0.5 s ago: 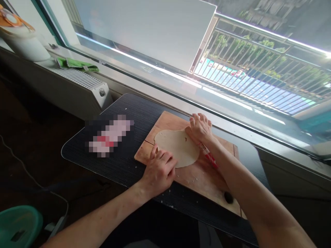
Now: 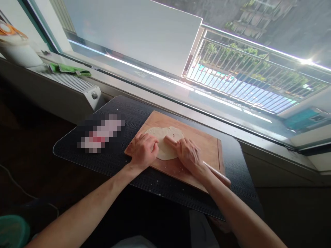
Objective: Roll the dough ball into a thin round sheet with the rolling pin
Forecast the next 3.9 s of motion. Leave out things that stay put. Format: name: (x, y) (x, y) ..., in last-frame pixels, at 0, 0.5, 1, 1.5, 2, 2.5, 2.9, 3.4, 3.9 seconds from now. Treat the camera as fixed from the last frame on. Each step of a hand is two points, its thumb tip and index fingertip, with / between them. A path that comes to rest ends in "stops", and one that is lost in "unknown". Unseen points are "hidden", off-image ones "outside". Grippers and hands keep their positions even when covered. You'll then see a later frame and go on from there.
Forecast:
wooden rolling pin: (197, 161) (201, 155) (197, 163) (197, 153) (199, 149) (198, 154) (195, 155) (196, 154) (213, 153)
left hand: (156, 143)/(159, 144) (152, 144)/(155, 146) (151, 143)/(154, 146) (151, 143)/(154, 146) (153, 143)/(156, 146) (155, 144)/(157, 148) (154, 144)/(157, 148) (154, 141)/(157, 144) (158, 134)/(155, 131)
right hand: (179, 138)/(179, 142) (173, 130)/(174, 128) (170, 131)/(173, 125) (174, 127)/(178, 122) (186, 132)/(183, 135) (176, 134)/(180, 128) (180, 132)/(181, 128) (179, 131)/(181, 126) (202, 143)/(204, 140)

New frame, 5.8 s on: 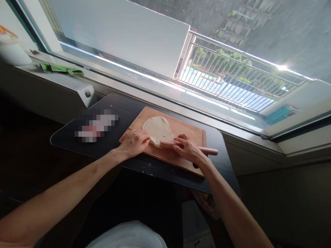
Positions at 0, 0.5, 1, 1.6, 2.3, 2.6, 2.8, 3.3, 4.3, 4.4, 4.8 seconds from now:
wooden rolling pin: (189, 148) (188, 147) (185, 143) (186, 148) (185, 148) (185, 143) (186, 142) (186, 142) (185, 140) (185, 145) (185, 147)
right hand: (174, 144)/(172, 140) (165, 131)/(166, 124) (158, 129)/(161, 122) (158, 131)/(160, 123) (155, 130)/(158, 121) (155, 129)/(158, 120) stops

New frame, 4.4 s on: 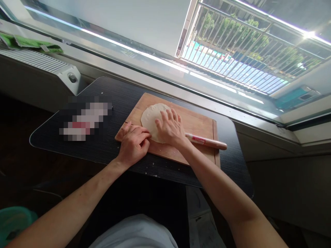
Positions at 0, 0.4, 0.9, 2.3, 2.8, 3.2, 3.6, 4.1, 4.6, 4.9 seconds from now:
wooden rolling pin: (193, 139) (193, 142) (194, 126) (203, 137) (201, 131) (202, 131) (202, 132) (201, 130) (196, 135) (197, 129)
left hand: (146, 137)/(152, 138) (146, 137)/(151, 137) (158, 139)/(161, 140) (153, 137)/(157, 137) stops
right hand: (157, 119)/(161, 110) (157, 119)/(162, 110) (178, 109)/(177, 116) (179, 114)/(178, 109) (178, 112)/(179, 103) (178, 113)/(180, 105) (178, 112)/(180, 105) (184, 106)/(183, 111) (176, 115)/(175, 119) (172, 104)/(175, 102)

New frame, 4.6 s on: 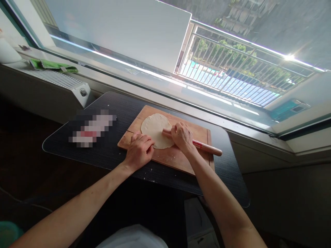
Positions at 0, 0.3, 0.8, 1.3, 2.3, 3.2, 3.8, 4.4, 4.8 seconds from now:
left hand: (152, 143)/(156, 144) (152, 143)/(156, 144) (152, 144)/(156, 144) (152, 144)/(155, 144) (152, 144)/(155, 144) (153, 140)/(155, 142) (153, 132)/(155, 133) stops
right hand: (173, 125)/(172, 128) (170, 115)/(172, 113) (168, 119)/(170, 116) (165, 121)/(168, 117) (166, 120)/(170, 116) (169, 119)/(172, 115) (170, 120)/(171, 116) (169, 123)/(170, 117) (169, 123)/(170, 118)

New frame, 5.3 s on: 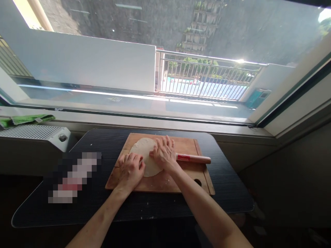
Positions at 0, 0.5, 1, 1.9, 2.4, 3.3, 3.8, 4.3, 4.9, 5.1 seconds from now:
flat round dough sheet: (147, 157) (148, 157) (148, 157) (148, 157) (147, 154) (156, 168) (152, 162) (146, 162) stops
wooden rolling pin: (180, 158) (180, 154) (179, 149) (179, 147) (185, 147) (188, 151) (188, 151) (186, 161) (184, 160) (185, 169)
left hand: (142, 161)/(143, 161) (142, 161)/(143, 161) (142, 161)/(142, 161) (137, 153)/(134, 155) (154, 168)/(153, 164) (153, 176)/(153, 171) (143, 154)/(142, 151) (131, 168)/(131, 155) (140, 169)/(140, 169) (141, 168)/(141, 168)
right hand: (155, 145)/(157, 139) (156, 143)/(159, 139) (157, 137)/(159, 133) (174, 150)/(171, 145) (181, 148)/(177, 143) (182, 151)/(180, 147) (182, 150)/(179, 148) (183, 165)/(178, 162) (162, 140)/(161, 137) (160, 150)/(157, 146)

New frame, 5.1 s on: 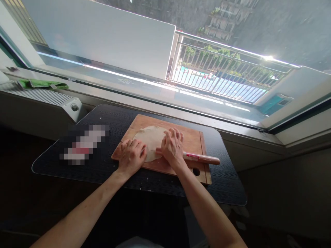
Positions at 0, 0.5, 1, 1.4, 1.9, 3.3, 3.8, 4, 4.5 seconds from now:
wooden rolling pin: (187, 156) (181, 141) (184, 139) (183, 137) (183, 142) (178, 143) (168, 127) (169, 130) (179, 143)
left hand: (145, 146)/(145, 147) (145, 146)/(145, 147) (144, 146)/(145, 145) (144, 146)/(145, 147) (142, 146)/(144, 145) (135, 142)/(138, 140) stops
right hand: (166, 134)/(164, 130) (168, 132)/(165, 133) (166, 122)/(165, 128) (162, 127)/(162, 131) (161, 135)/(162, 124) (171, 151)/(166, 142) (155, 125)/(156, 130) (156, 128)/(153, 125) (174, 149)/(170, 143)

